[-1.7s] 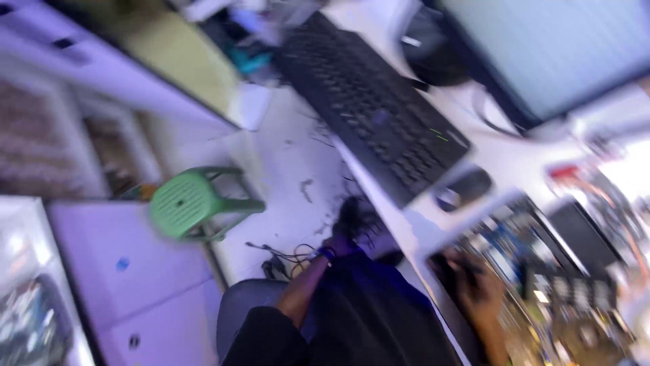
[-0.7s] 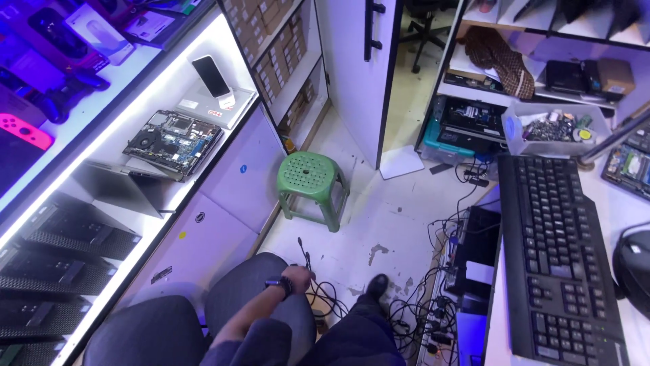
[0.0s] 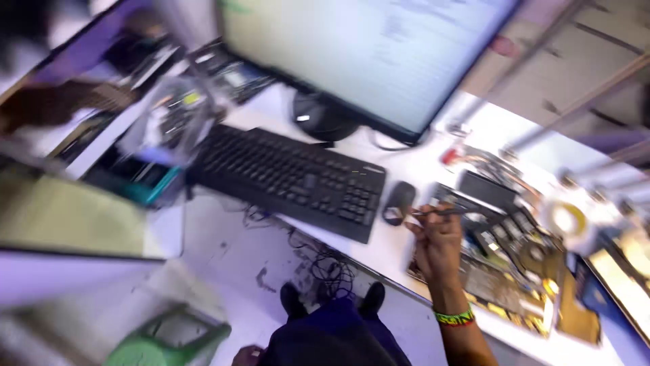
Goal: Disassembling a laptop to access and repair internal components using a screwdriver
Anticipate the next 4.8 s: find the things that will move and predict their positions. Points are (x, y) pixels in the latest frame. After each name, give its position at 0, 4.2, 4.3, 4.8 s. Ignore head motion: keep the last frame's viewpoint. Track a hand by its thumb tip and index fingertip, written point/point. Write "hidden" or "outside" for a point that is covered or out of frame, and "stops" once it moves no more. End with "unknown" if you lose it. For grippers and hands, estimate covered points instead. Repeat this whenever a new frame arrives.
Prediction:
black precision screwdriver: (447, 211) (531, 278) (553, 278) (532, 279)
small black gadget with screen: hidden (478, 288) (500, 287) (485, 251)
left hand: (272, 332)/(274, 338) (486, 299)/(495, 275) (502, 298)/(508, 269) (488, 267)/(485, 229)
right hand: (432, 216)/(439, 209) (507, 263)/(509, 262) (530, 266)/(533, 264) (508, 259)/(523, 260)

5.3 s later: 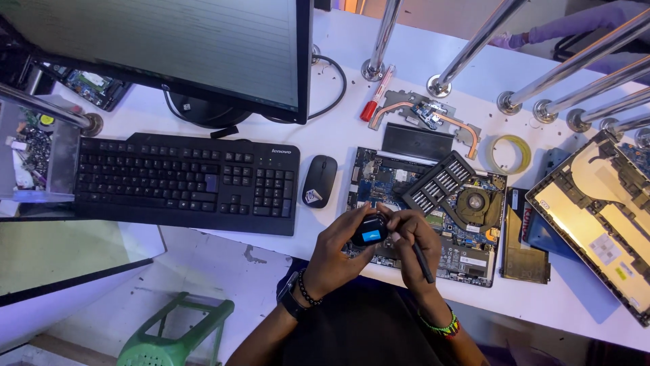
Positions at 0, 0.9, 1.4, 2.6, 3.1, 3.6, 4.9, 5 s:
black precision screwdriver: (420, 259) (407, 257) (381, 257) (382, 266) stops
small black gadget with screen: (371, 231) (349, 226) stops
left hand: (373, 246)/(369, 202) (354, 242)/(351, 197) (354, 239)/(354, 200) stops
right hand: (391, 230)/(406, 248) (379, 225)/(392, 247) (354, 235)/(361, 207) (362, 239)/(359, 215) (366, 235)/(364, 210) (360, 241)/(364, 211) (351, 239)/(359, 211) (365, 235)/(361, 211)

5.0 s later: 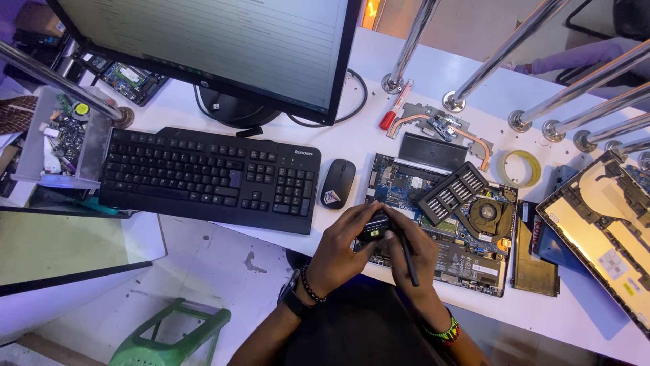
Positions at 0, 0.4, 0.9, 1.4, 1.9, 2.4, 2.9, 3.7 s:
right hand: (389, 231)/(385, 207) (382, 236)/(382, 210) (393, 232)/(385, 210) (385, 235)/(389, 210) (390, 238)/(393, 211) (378, 237)/(395, 210) stops

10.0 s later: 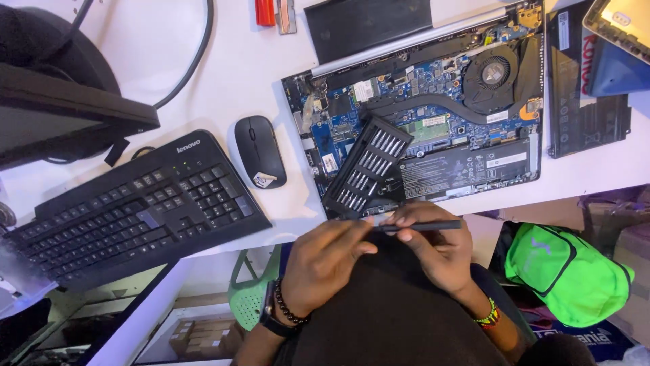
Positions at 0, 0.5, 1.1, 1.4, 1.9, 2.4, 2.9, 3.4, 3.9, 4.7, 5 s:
black precision screwdriver: (418, 226) (417, 243) (434, 226) (441, 230) (429, 226) (417, 208) (409, 209) (410, 210) (409, 203) stops
black screwdriver bit tray: (368, 168) (368, 168) (372, 160) (372, 158) (375, 157) (372, 164) (368, 162) (367, 160) (368, 159) (369, 152) (368, 153)
left hand: (372, 247)/(370, 219) (348, 256)/(350, 257) (360, 197)/(373, 188) (372, 189)/(376, 183) (364, 189)/(372, 192) (363, 200)/(355, 191) (360, 219)/(347, 202) (365, 220)/(356, 208) (364, 221)/(355, 211) (366, 217)/(360, 199) (365, 216)/(359, 199)
right hand: (404, 231)/(402, 223) (408, 249)/(404, 243) (428, 227)/(419, 218) (433, 230)/(426, 221) (417, 225)/(415, 216) (403, 213)/(403, 200) (391, 207)/(403, 199) (391, 206)/(403, 199) (394, 201)/(406, 191) stops

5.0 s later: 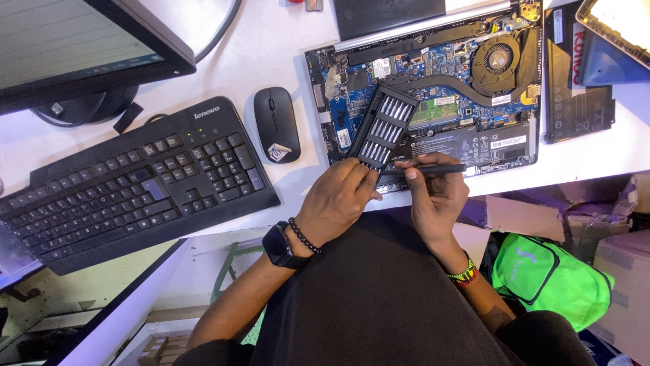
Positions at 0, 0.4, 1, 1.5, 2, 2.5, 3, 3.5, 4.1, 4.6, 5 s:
black precision screwdriver: (426, 170) (425, 171) (411, 176) (396, 174) (388, 159) (394, 146) (401, 146) (406, 146) (441, 127) (423, 101) (418, 101)
left hand: (380, 189)/(374, 173) (381, 189)/(374, 175) (375, 191)/(369, 183) (365, 192)/(366, 183) (365, 186)/(367, 182) (366, 168)/(361, 179) (365, 170)/(369, 168) (362, 172)/(373, 163) (363, 177)/(372, 166) (370, 182)/(377, 172) (380, 183)/(379, 177)
right hand: (408, 168)/(419, 161) (406, 169)/(418, 161) (390, 170)/(405, 166) (373, 167)/(385, 169) (371, 158)/(378, 159) (375, 154)/(386, 152) (384, 152)/(395, 146) (385, 154)/(395, 148) (440, 120)/(437, 115) (421, 100)/(414, 88) (410, 98)/(406, 91)

